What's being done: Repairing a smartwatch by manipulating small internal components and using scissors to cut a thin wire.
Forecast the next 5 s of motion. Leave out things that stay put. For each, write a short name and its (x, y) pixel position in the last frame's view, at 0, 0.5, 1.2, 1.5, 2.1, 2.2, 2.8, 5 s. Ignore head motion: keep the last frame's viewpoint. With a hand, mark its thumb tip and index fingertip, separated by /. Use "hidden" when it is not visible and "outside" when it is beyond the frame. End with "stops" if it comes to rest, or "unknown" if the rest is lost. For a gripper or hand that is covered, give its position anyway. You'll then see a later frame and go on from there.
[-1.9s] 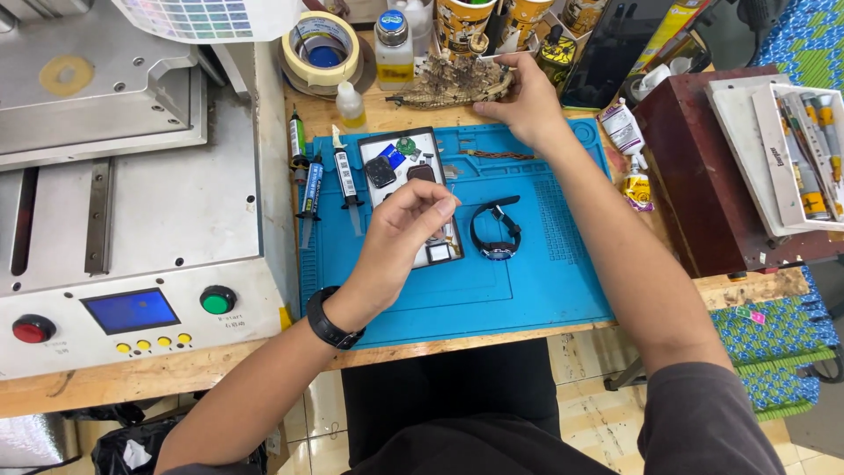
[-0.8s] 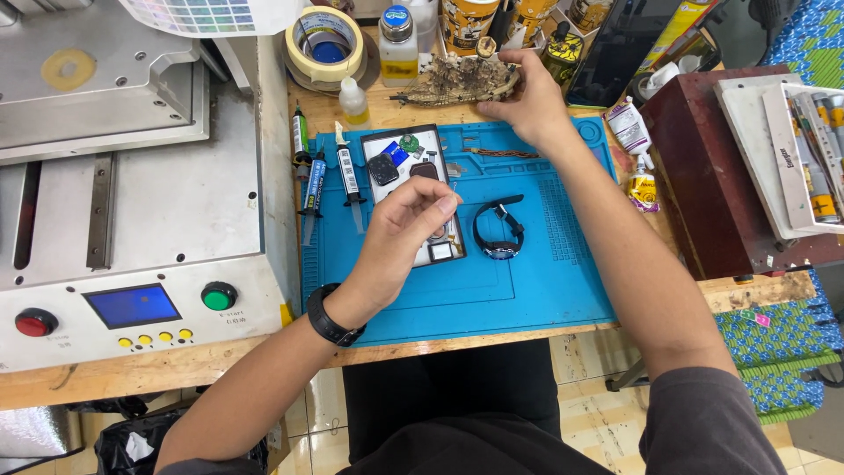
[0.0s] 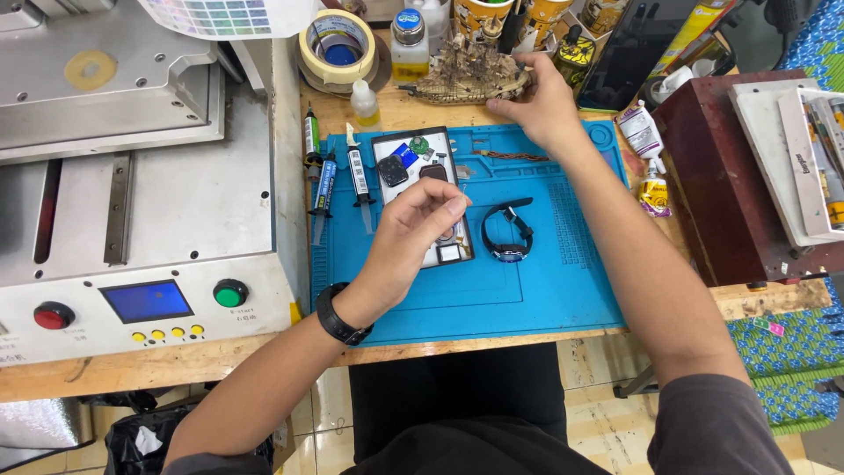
short thin wire: hidden hidden (519, 282) (530, 297) (521, 298) (522, 295) (518, 284) (505, 268)
left hand: (458, 204)/(465, 206) (459, 204)/(465, 205) (511, 284)/(511, 290) (524, 302)/(523, 308) (518, 299)/(519, 302) (519, 296)/(517, 300) (511, 285)/(508, 287) (494, 273)/(493, 273)
right hand: (490, 104)/(515, 59) (491, 108)/(515, 57) (556, 263)/(547, 244) (562, 295)/(551, 281) (528, 306)/(539, 276) (528, 301)/(544, 268) (527, 288)/(547, 261) (819, 105)/(833, 75)

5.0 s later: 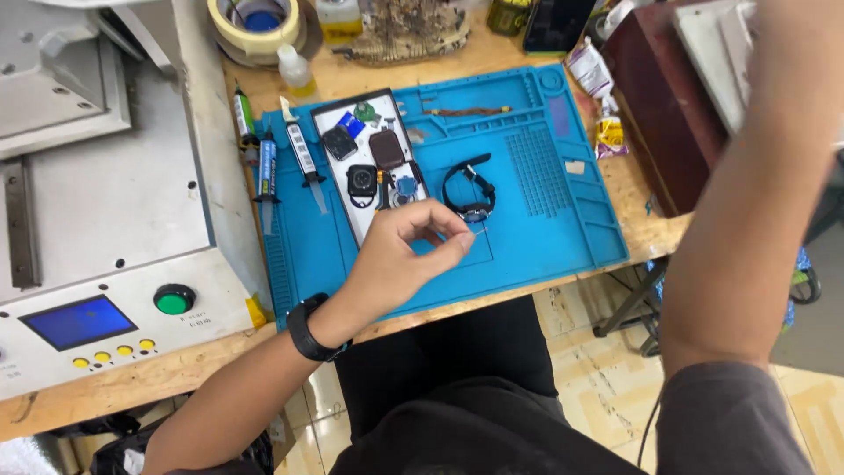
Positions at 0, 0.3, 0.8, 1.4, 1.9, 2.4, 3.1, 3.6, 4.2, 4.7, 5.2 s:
short thin wire: (480, 232) (480, 279) (498, 287) (496, 278) stops
metal scissors with gold handles: hidden (637, 356) (561, 368) (538, 359) stops
left hand: (469, 240)/(468, 240) (472, 286)/(472, 289) (493, 293)/(491, 299) (494, 287)/(493, 287) stops
right hand: (779, 17)/outside (651, 367)/(629, 379) (578, 412)/(550, 364) (546, 393)/(532, 347) (544, 388)/(535, 346) (542, 387)/(531, 351) (539, 384)/(530, 352) (538, 381)/(528, 351) stops

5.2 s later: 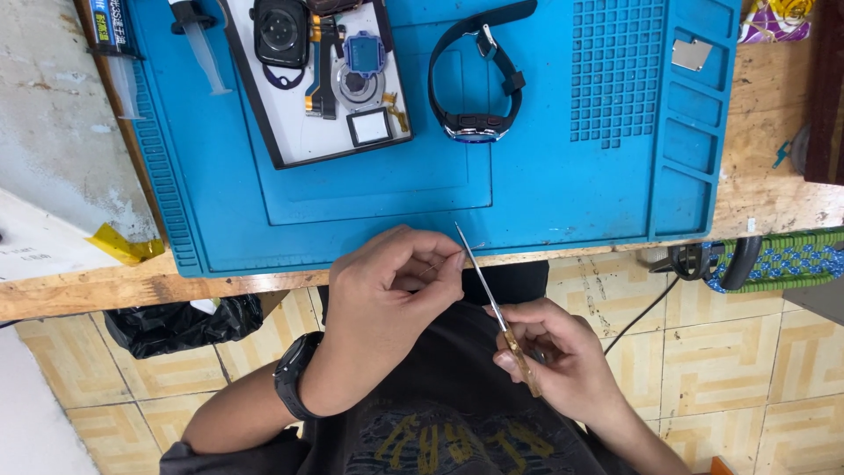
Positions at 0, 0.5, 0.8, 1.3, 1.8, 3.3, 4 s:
short thin wire: (472, 248) (476, 241) (480, 238) (484, 234) (487, 239) (485, 242) (480, 240)
metal scissors with gold handles: (508, 332) (509, 330) (508, 329) (509, 325) (507, 316) (503, 314) (496, 315)
left hand: (461, 262)/(464, 262) (464, 256)/(468, 258) (466, 253)/(469, 252) (473, 250)/(476, 249) (473, 254)/(478, 250) (470, 258)/(478, 253) (472, 252)/(473, 246)
right hand: (494, 358)/(494, 316) (493, 349)/(494, 313) (496, 348)/(499, 315) (498, 345)/(504, 322) (487, 335)/(495, 314) (478, 331)/(494, 313) (475, 327)/(487, 320)

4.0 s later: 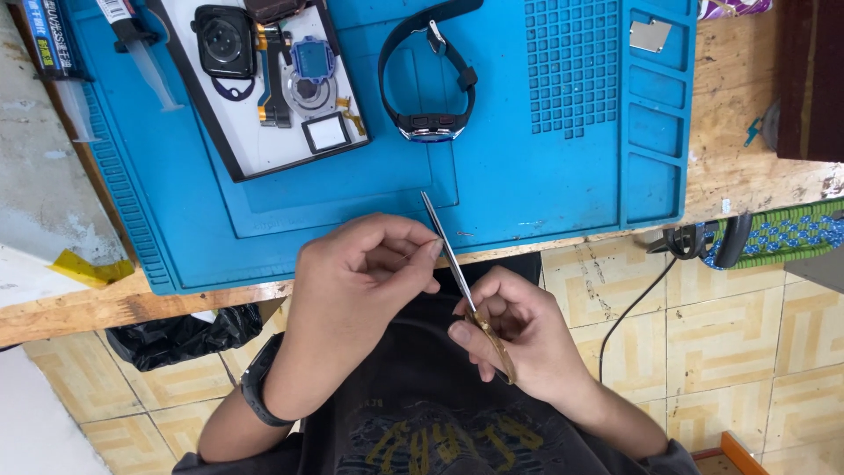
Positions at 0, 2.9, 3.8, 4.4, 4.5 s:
short thin wire: (446, 240) hidden (213, 48) (200, 54) (215, 68)
metal scissors with gold handles: (475, 313) outside stops
left hand: (439, 253)/(439, 247) (279, 44)/(261, 43) (194, 64)/(151, 45) (154, 51)/(124, 50) (171, 65)/(141, 67)

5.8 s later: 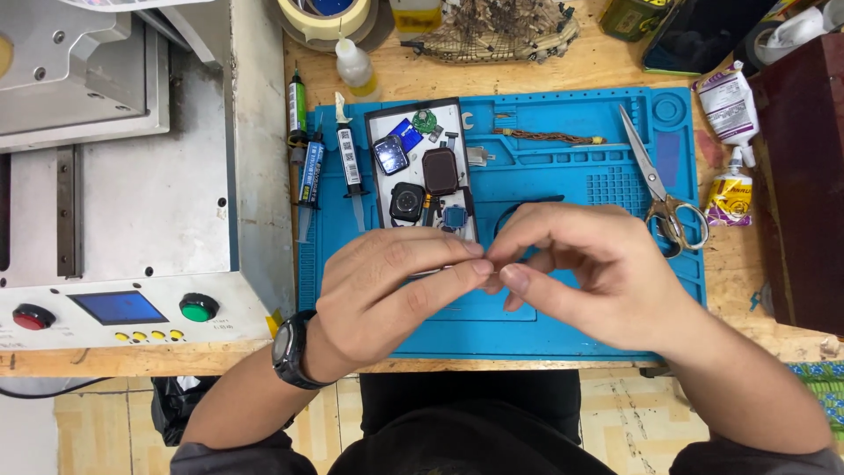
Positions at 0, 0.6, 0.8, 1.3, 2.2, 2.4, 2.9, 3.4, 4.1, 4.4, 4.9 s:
short thin wire: (496, 269) (505, 281) (509, 285) (504, 283) (487, 279) (487, 279) (504, 275) (500, 278) (496, 274) (493, 265) (482, 274)
left hand: (457, 287)/(488, 269) (471, 299)/(492, 279) (478, 299)/(495, 282) (471, 298)/(496, 283) (478, 287)/(477, 285) (482, 291)/(481, 290) (468, 296)/(492, 274) (467, 294)/(487, 278) (465, 289)/(481, 274) (486, 263)/(478, 270) (476, 280)/(470, 280)
right hand: (503, 274)/(490, 263) (511, 287)/(521, 294) (511, 290)/(527, 299) (503, 289)/(521, 297) (498, 287)/(501, 282) (496, 292)/(501, 283) (510, 276)/(523, 287) (507, 281)/(518, 288) (502, 274)/(518, 282) (496, 267)/(508, 272) (489, 270)/(509, 279)

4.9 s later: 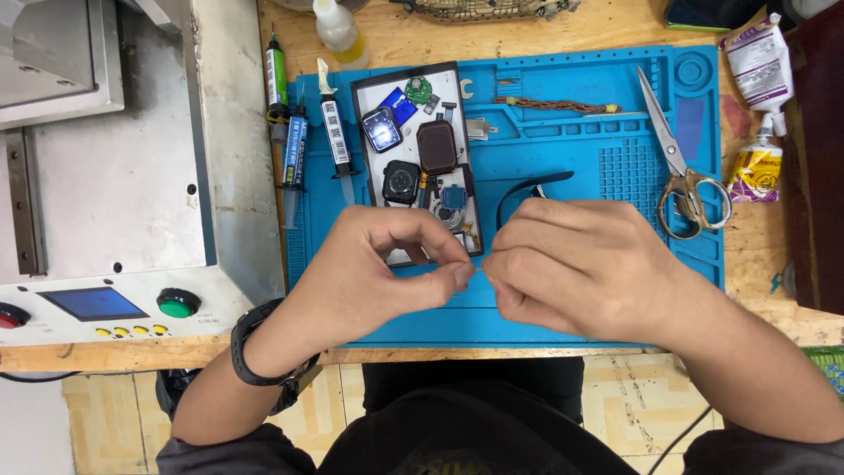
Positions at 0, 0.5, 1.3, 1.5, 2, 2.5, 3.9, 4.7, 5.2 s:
short thin wire: (479, 268) (499, 270) (493, 271) (491, 271) (493, 271) (491, 268) (497, 272) (492, 275) (487, 270)
left hand: (473, 274)/(466, 274) (451, 289)/(481, 267) (464, 291)/(476, 277) (471, 287)/(476, 276) (481, 284)/(476, 271) (480, 280)/(477, 264) (453, 289)/(483, 267) (458, 307)/(482, 275) (479, 278)/(476, 272)
right hand: (486, 266)/(509, 274) (506, 269)/(518, 277) (502, 268)/(515, 277) (500, 269)/(513, 278) (502, 271)/(515, 280) (501, 264)/(514, 273) (501, 266)/(520, 280) (500, 273)/(518, 283) (491, 275)/(504, 276)

